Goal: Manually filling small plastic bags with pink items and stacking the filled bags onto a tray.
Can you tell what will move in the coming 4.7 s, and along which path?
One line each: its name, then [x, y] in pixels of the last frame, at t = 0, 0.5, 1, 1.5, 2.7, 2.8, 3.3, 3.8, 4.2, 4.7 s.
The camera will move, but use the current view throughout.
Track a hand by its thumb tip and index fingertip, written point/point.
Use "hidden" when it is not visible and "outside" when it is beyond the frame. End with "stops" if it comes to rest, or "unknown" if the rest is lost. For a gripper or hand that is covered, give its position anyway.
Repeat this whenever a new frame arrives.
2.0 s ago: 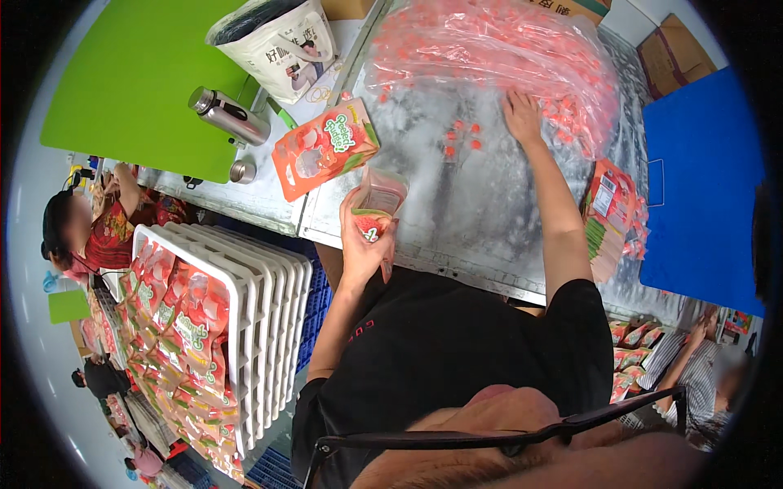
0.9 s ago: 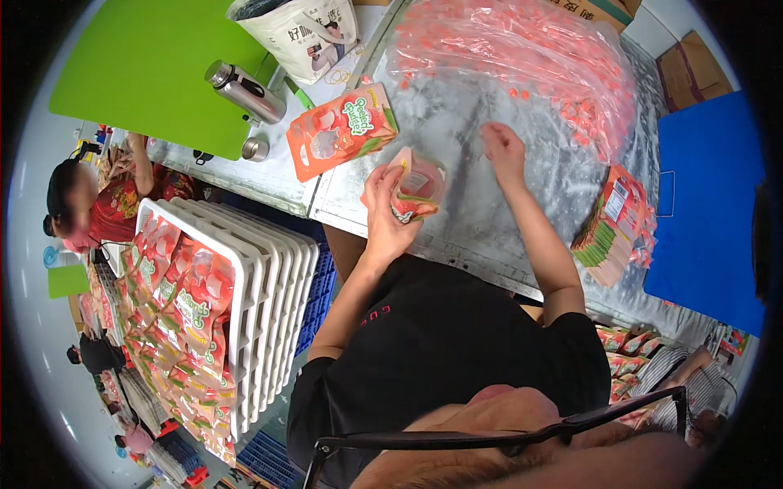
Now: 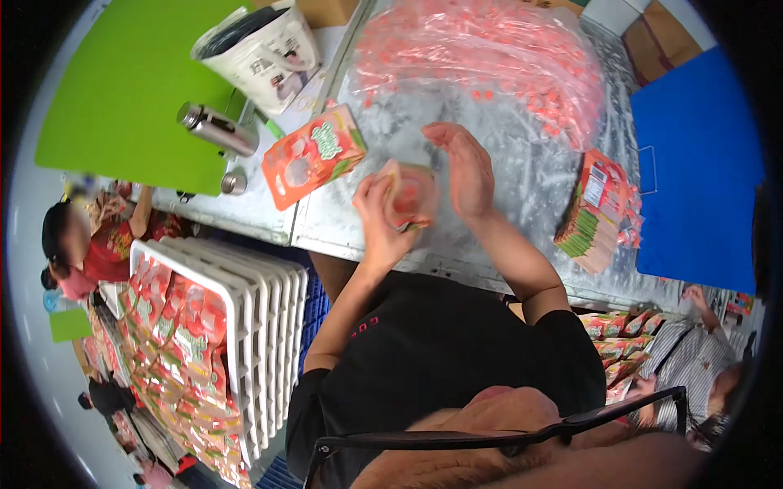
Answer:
orange-red printed candy pouch: [409, 198] [380, 199] [376, 209] [359, 222] [357, 225] [356, 224] [356, 225] [381, 222] [394, 218] [395, 204]
handful of pink wrapped candies: hidden hidden hidden hidden [448, 196] [448, 196] [448, 196] [443, 215] [413, 203] hidden
left hand: [415, 219]/[387, 177] [391, 213]/[362, 176] [391, 219]/[358, 187] [376, 234]/[344, 208] [372, 234]/[339, 212] [372, 234]/[338, 211] [371, 234]/[340, 213] [389, 244]/[363, 203] [417, 240]/[378, 197] [417, 222]/[359, 188]
right hand: [455, 136]/[432, 130] [507, 47]/[521, 41] [488, 100]/[497, 84] [489, 138]/[481, 120] [478, 210]/[479, 198] [484, 209]/[484, 197] [477, 201]/[480, 187] [434, 216]/[434, 203] [406, 201]/[411, 186] [396, 182]/[380, 173]

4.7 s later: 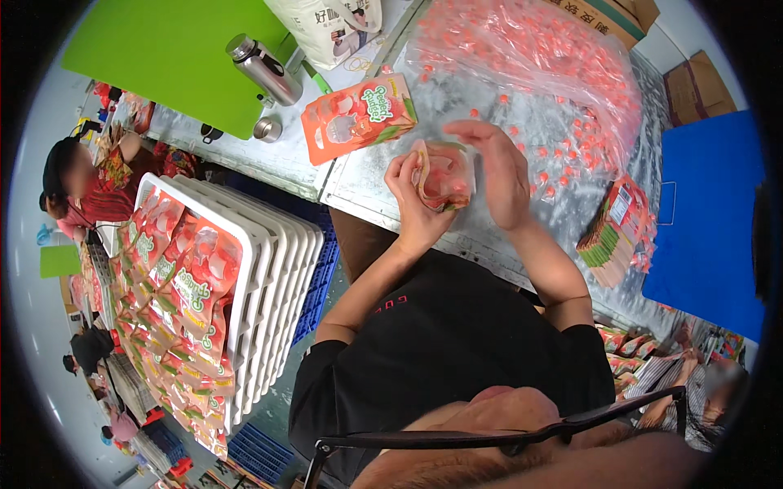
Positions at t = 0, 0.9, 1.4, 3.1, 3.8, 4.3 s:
orange-red printed candy pouch: [443, 177] [423, 212] [427, 197] hidden hidden hidden
left hand: [458, 200]/[413, 154] [437, 231]/[439, 183] [419, 208]/[420, 185] [151, 258]/[132, 266] [193, 225]/[175, 221] [394, 106]/[374, 104]
right hand: [472, 150]/[452, 139] [443, 225]/[440, 222] [448, 190]/[444, 176] [410, 146]/[402, 145] [457, 160]/[450, 161] [469, 163]/[462, 162]

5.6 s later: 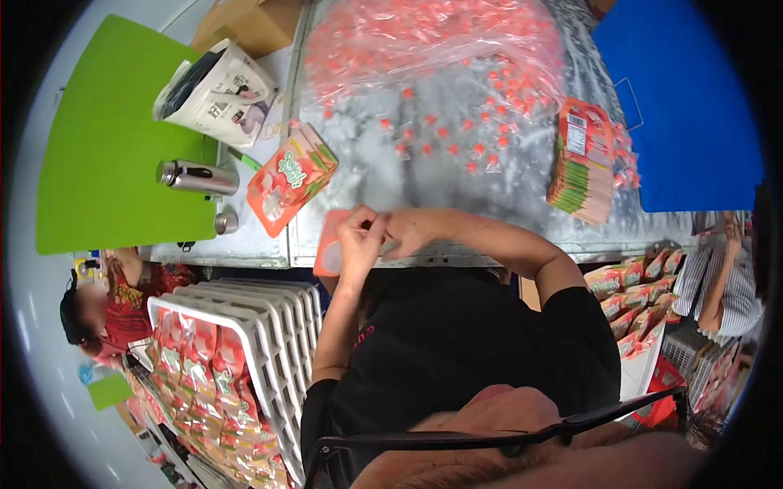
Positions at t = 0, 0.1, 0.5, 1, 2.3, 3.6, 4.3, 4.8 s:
orange-red printed candy pouch: [343, 242] [372, 239] [379, 243] [350, 231] [359, 207] [357, 208] [380, 201] [388, 204]
handful of pink wrapped candies: [422, 134] [422, 134] [422, 134] [415, 137] [356, 181] hidden hidden hidden
handful of pink wrapped candies: hidden hidden hidden hidden [469, 150] [466, 154] [422, 165] [378, 184]
left hand: [381, 216]/[378, 226] [384, 220]/[377, 226] [391, 267]/[389, 199] [351, 249]/[338, 207] [375, 224]/[339, 183] [377, 225]/[330, 192] [389, 229]/[359, 182] [401, 225]/[366, 180]
right hand: [386, 259]/[387, 244] [385, 266]/[386, 250] [397, 260]/[394, 247] [381, 158]/[391, 121] [356, 185]/[341, 164] [440, 177]/[437, 140] [420, 159]/[416, 158] [377, 164]/[374, 165]

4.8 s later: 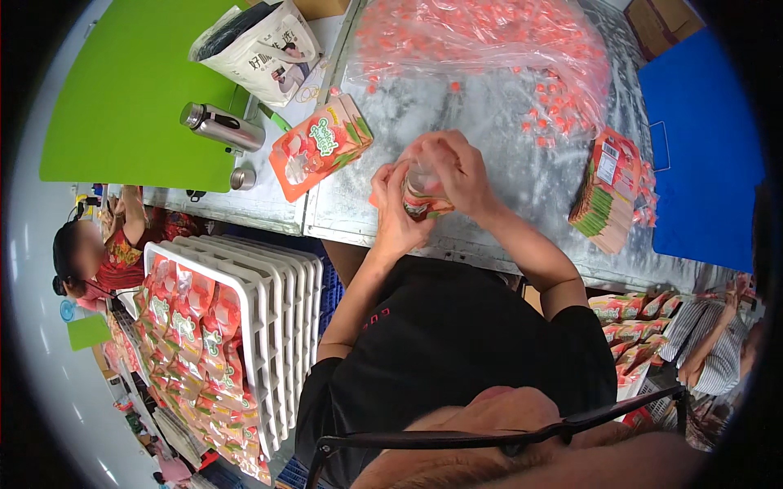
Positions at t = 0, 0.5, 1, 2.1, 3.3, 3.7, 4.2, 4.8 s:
orange-red printed candy pouch: [423, 189] [423, 184] [406, 190] [403, 190] [418, 177] [402, 186] [393, 198] [385, 202]
handful of pink wrapped candies: hidden [539, 125] [505, 142] [497, 145] [421, 173] hidden hidden hidden
left hand: [429, 213]/[406, 161] [432, 214]/[402, 164] [421, 216]/[389, 173] [415, 212]/[389, 175] [436, 200]/[382, 155] [428, 216]/[367, 159] [412, 213]/[406, 170] [376, 189]/[381, 183]
right hand: [426, 146]/[421, 147] [491, 121]/[472, 115] [522, 127]/[515, 114] [485, 158]/[490, 126] [448, 145]/[428, 122] [431, 200]/[427, 189] [424, 207]/[421, 204] [413, 170]/[414, 165]

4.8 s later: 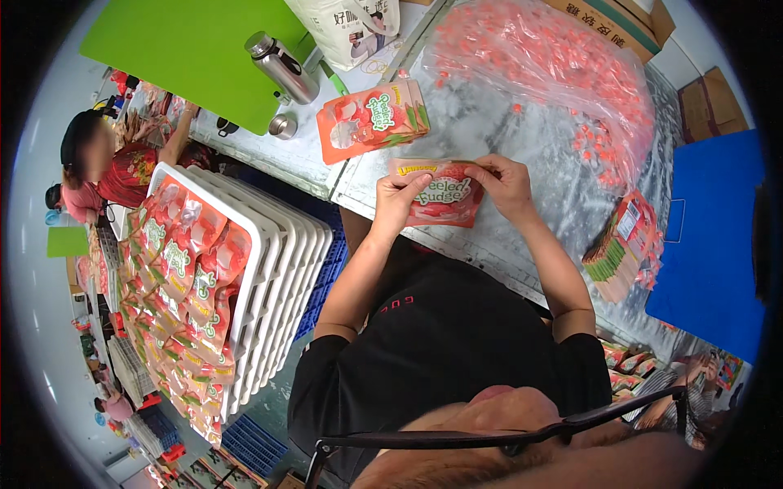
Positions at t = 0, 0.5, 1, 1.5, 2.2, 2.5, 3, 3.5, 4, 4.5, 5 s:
orange-red printed candy pouch: [438, 192] [437, 195] [437, 196] [387, 204] [197, 276] [195, 274] [198, 284] stops
orange-red printed candy pouch: [368, 120] [368, 120] [368, 120] [368, 120] [368, 120] [368, 120] [368, 120] [367, 121] [397, 124] [397, 158] [439, 218]
left hand: [427, 178]/[432, 174] [422, 178]/[429, 176] [427, 179]/[432, 174] [352, 181]/[376, 176] [205, 236]/[173, 230] [228, 237]/[207, 227] [226, 218]/[212, 211] [409, 111]/[392, 113] [418, 152]/[405, 158] [434, 174]/[428, 175] [447, 247]/[474, 179]
right hand: [469, 170]/[469, 167] [463, 178]/[458, 172] [453, 177]/[446, 172] [432, 148]/[418, 151] [443, 154]/[433, 157] [439, 159]/[430, 161] [458, 166]/[449, 169] [484, 172]/[475, 174] [432, 162]/[429, 147] [429, 210]/[424, 192] [449, 242]/[442, 228]

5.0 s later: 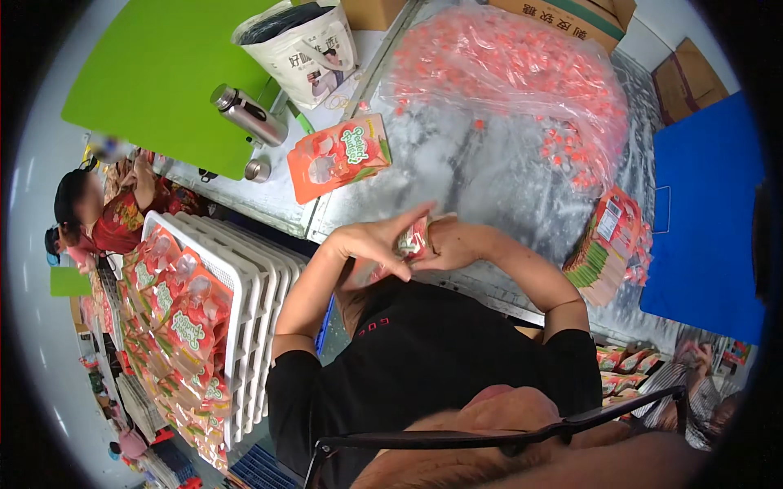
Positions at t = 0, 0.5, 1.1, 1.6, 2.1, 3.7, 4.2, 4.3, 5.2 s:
orange-red printed candy pouch: [404, 247] [398, 235] [395, 239] [386, 247] [381, 250] [357, 248] [369, 244] [376, 240] [389, 227]
handful of pink wrapped candies: hidden hidden hidden [460, 192] [455, 198] [455, 198] [470, 222] [472, 229] [398, 210]
left hand: [412, 275]/[435, 205] [392, 251]/[393, 206] [390, 254]/[386, 210] [380, 263]/[376, 216] [374, 267]/[368, 221] [355, 262]/[345, 220] [366, 263]/[356, 216] [374, 261]/[364, 215] [398, 249]/[368, 208]
right hand: [415, 269]/[409, 256] [417, 146]/[417, 141] [416, 122]/[413, 101] [481, 186]/[478, 160] [432, 167]/[430, 148] [482, 227]/[488, 194] [455, 239]/[453, 214] [461, 233]/[459, 215] [406, 196]/[399, 180]

